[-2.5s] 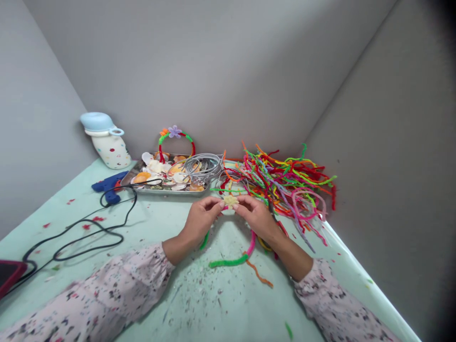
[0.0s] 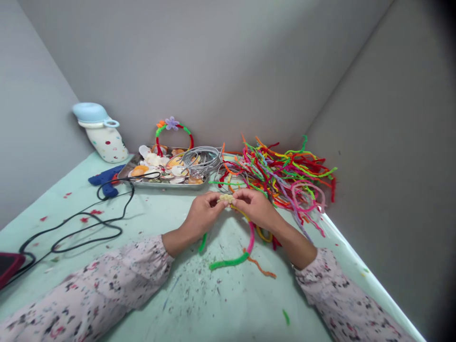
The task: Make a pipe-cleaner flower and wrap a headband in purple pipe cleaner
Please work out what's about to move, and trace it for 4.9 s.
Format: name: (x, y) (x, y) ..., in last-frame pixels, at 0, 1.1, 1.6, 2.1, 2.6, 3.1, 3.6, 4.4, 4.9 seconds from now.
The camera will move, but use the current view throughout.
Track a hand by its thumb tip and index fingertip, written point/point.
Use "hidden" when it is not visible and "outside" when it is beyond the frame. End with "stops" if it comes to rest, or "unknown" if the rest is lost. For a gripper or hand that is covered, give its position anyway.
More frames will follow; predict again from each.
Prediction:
green, pink and yellow headband with cream flower: (229, 226) (228, 218) (232, 211) (230, 205) (238, 163) (173, 128) (155, 133) (210, 168) (204, 179)
left hand: (229, 202)/(228, 204) (222, 193)/(222, 191) (220, 192)/(220, 195) (215, 188)/(214, 196) (215, 190)/(219, 195) (221, 204)/(226, 208) (219, 206)/(228, 205) (197, 171)/(208, 181) (190, 149)/(192, 162)
right hand: (232, 201)/(232, 204) (236, 201)/(232, 201) (242, 195)/(240, 199) (242, 199)/(246, 205) (257, 160)/(261, 169) (190, 120)/(191, 125) (167, 124)/(170, 128) (217, 149)/(224, 156) (215, 162)/(220, 169)

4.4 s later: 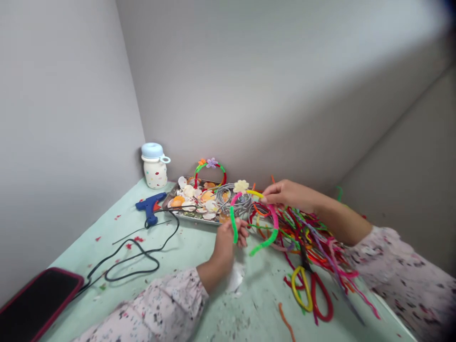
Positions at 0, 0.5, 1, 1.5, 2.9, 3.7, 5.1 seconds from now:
green, pink and yellow headband with cream flower: (254, 217) (249, 228) (251, 213) (236, 161) (198, 177) stops
left hand: (240, 216)/(247, 226) (239, 198)/(238, 209) (223, 192)/(229, 199) (229, 219)/(234, 203) (239, 232)/(244, 232) stops
right hand: (263, 201)/(267, 207) (259, 212)/(261, 218) (264, 203)/(267, 209) (252, 158)/(253, 161) (210, 174)/(211, 169) (209, 175)/(207, 173) (214, 177)/(214, 175)

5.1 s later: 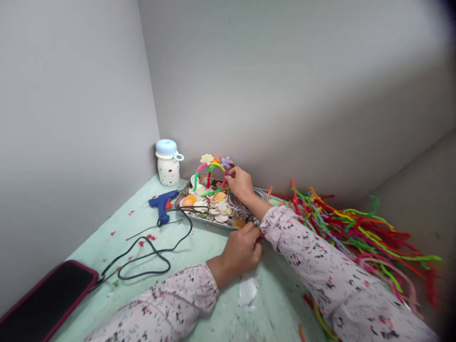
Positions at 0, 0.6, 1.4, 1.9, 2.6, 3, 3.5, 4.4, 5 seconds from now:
pastel yellow, orange, pink and purple headband: (288, 240) (288, 240) (288, 240) (290, 241) (290, 249) (307, 246) (344, 246) (356, 254) (302, 242)
left hand: (258, 242)/(263, 241) (261, 243)/(269, 243) (270, 254)/(273, 251) (268, 253)/(276, 240) (270, 252)/(276, 240) (278, 257)/(281, 250) (276, 258)/(279, 255) (292, 272)/(291, 262) (290, 261)/(283, 261)
right hand: (228, 177)/(228, 175) (297, 237)/(294, 236) (302, 276)/(295, 274) (309, 273)/(301, 256) (303, 273)/(298, 272) (337, 272)/(326, 265) (387, 258)/(367, 254) (433, 270)/(422, 257) (316, 265)/(304, 261)

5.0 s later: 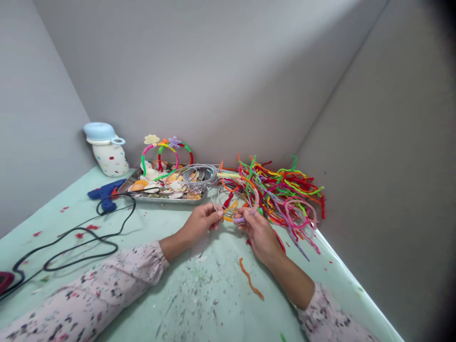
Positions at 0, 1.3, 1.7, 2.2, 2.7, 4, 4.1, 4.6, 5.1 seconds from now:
pastel yellow, orange, pink and purple headband: (241, 198) (240, 200) (236, 202) (244, 193) (289, 171) (227, 153) (231, 150) (236, 153) (221, 150)
left hand: (226, 212)/(224, 215) (226, 216)/(220, 219) (223, 217)/(219, 219) (227, 214)/(223, 217) (227, 221)/(224, 223) (222, 223)/(224, 225) stops
right hand: (245, 210)/(240, 210) (243, 213)/(238, 215) (240, 215)/(235, 218) (252, 207)/(246, 205) (294, 184)/(287, 184) (239, 147)/(234, 150) (243, 144)/(239, 147) (247, 143)/(245, 148) (226, 144)/(223, 150)

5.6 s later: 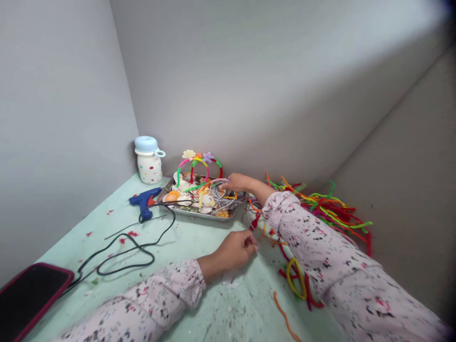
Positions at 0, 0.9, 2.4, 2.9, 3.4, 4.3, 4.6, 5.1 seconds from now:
pastel yellow, orange, pink and purple headband: (217, 190) (250, 195) (288, 241) (289, 237) (294, 223) (305, 211) (299, 208) (274, 215)
loose bunch of grey wire loops: (227, 195) (237, 203) (272, 234) (271, 233) (265, 235) (269, 240) (273, 232) (282, 228)
left hand: (255, 248)/(257, 250) (255, 245)/(256, 247) (259, 238)/(257, 241) (251, 226)/(252, 230) (250, 222)/(248, 229) (248, 219)/(248, 230) (250, 216)/(251, 226) (253, 212)/(253, 221)
right hand: (220, 189)/(227, 190) (249, 200)/(250, 201) (291, 232)/(282, 238) (304, 223)/(290, 229) (315, 216)/(305, 221) (328, 216)/(317, 215) (319, 218)/(310, 217) (291, 225)/(288, 222)

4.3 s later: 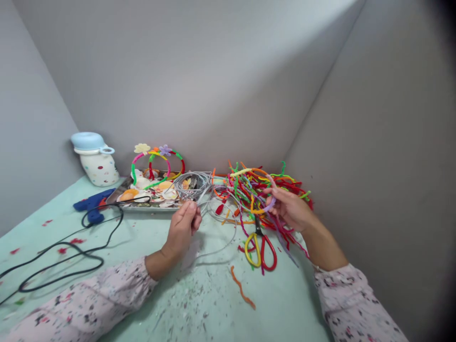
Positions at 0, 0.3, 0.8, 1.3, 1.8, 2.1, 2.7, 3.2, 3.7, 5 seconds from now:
pastel yellow, orange, pink and purple headband: (257, 189) (252, 188) (236, 199) (235, 199) stops
loose bunch of grey wire loops: (212, 219) (212, 210) (217, 203) (221, 214) (235, 208) (239, 198) (244, 194) (240, 200) (221, 205) (214, 208)
left hand: (196, 202)/(199, 213) (196, 199)/(199, 209) (195, 194)/(198, 203) (206, 200)/(208, 209) (223, 217)/(222, 221) (229, 227)/(227, 227) (200, 181)/(202, 181) (219, 196)/(221, 196) (216, 211)/(217, 216) (221, 214)/(223, 219)
right hand: (272, 190)/(266, 191) (266, 193)/(261, 194) (248, 205)/(247, 203) (235, 208)/(227, 213) (255, 191)/(250, 195) (261, 197)/(262, 198) (290, 185)/(292, 186) (270, 188)/(269, 192) (247, 222)/(242, 226) (249, 209)/(251, 204)

